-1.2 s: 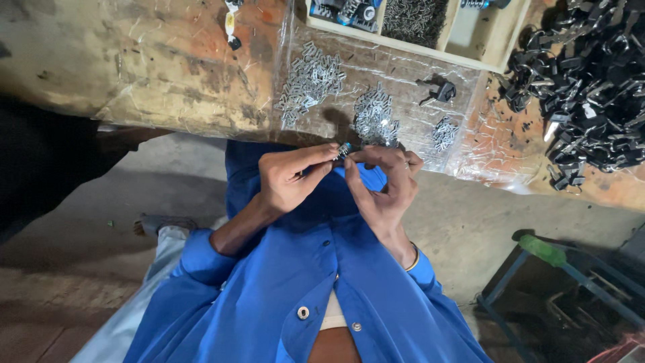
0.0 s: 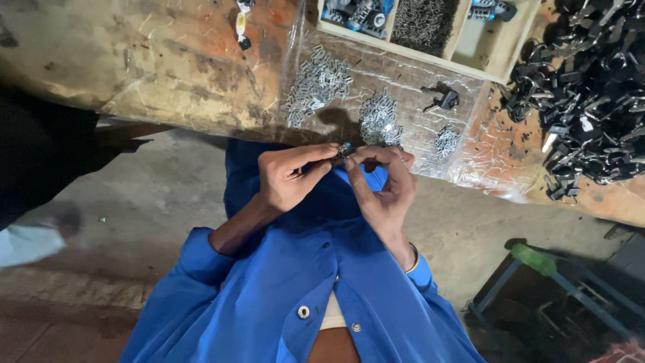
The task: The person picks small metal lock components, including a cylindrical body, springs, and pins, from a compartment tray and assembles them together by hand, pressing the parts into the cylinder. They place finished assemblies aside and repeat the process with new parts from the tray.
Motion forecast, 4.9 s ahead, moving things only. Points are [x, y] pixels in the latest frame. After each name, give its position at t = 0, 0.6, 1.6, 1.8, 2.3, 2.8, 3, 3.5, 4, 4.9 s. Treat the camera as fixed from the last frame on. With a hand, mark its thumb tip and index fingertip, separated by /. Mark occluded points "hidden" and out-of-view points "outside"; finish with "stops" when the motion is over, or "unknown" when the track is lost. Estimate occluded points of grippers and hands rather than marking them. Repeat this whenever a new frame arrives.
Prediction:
lock cylinder with blue cap: [344, 150] [340, 149] [322, 144] [327, 144] [336, 142] [345, 140] [358, 139] [349, 161] hidden hidden
black-headed keys on a ring: [442, 98] [442, 98] [442, 98] [442, 98] [442, 98] [475, 131] [392, 141] [379, 161] hidden hidden
left hand: [329, 162]/[331, 147] [324, 162]/[329, 149] [315, 156]/[309, 141] [319, 156]/[316, 143] [338, 175]/[342, 164] [343, 144]/[347, 132] [352, 142]/[353, 131] [349, 163]/[347, 150] [350, 180]/[344, 165] [464, 25]/[470, 9]
right hand: [348, 161]/[358, 153] [339, 161]/[351, 156] [344, 150]/[347, 147] [334, 156]/[345, 149] [341, 175]/[358, 159] [483, 136]/[494, 126] [406, 145]/[411, 133] [364, 168]/[365, 155] outside [552, 100]/[578, 81]

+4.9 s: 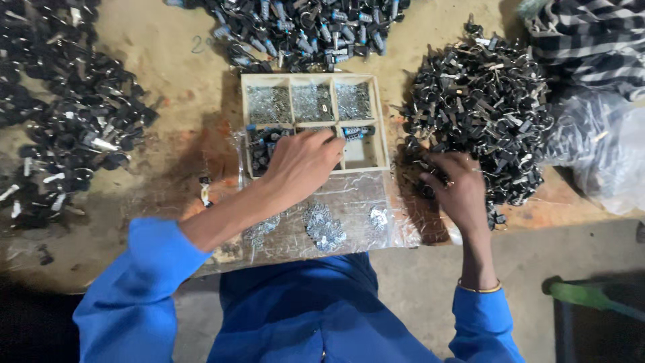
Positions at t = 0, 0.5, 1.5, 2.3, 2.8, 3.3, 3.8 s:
lock cylinder with blue cap: [355, 132] [342, 137] [316, 147] [311, 135] [311, 141] stops
black-headed keys on a ring: hidden [425, 188] [356, 188] stops
left hand: [339, 157]/[338, 148] [358, 130]/[359, 131] [310, 153]/[310, 140] [306, 143]/[302, 127] [309, 146]/[303, 134] stops
right hand: [429, 172]/[435, 157] [434, 179]/[437, 172] [329, 152]/[330, 140] [324, 128]/[327, 121] [320, 135]/[312, 130] [319, 135]/[314, 130] [314, 140]/[312, 132]

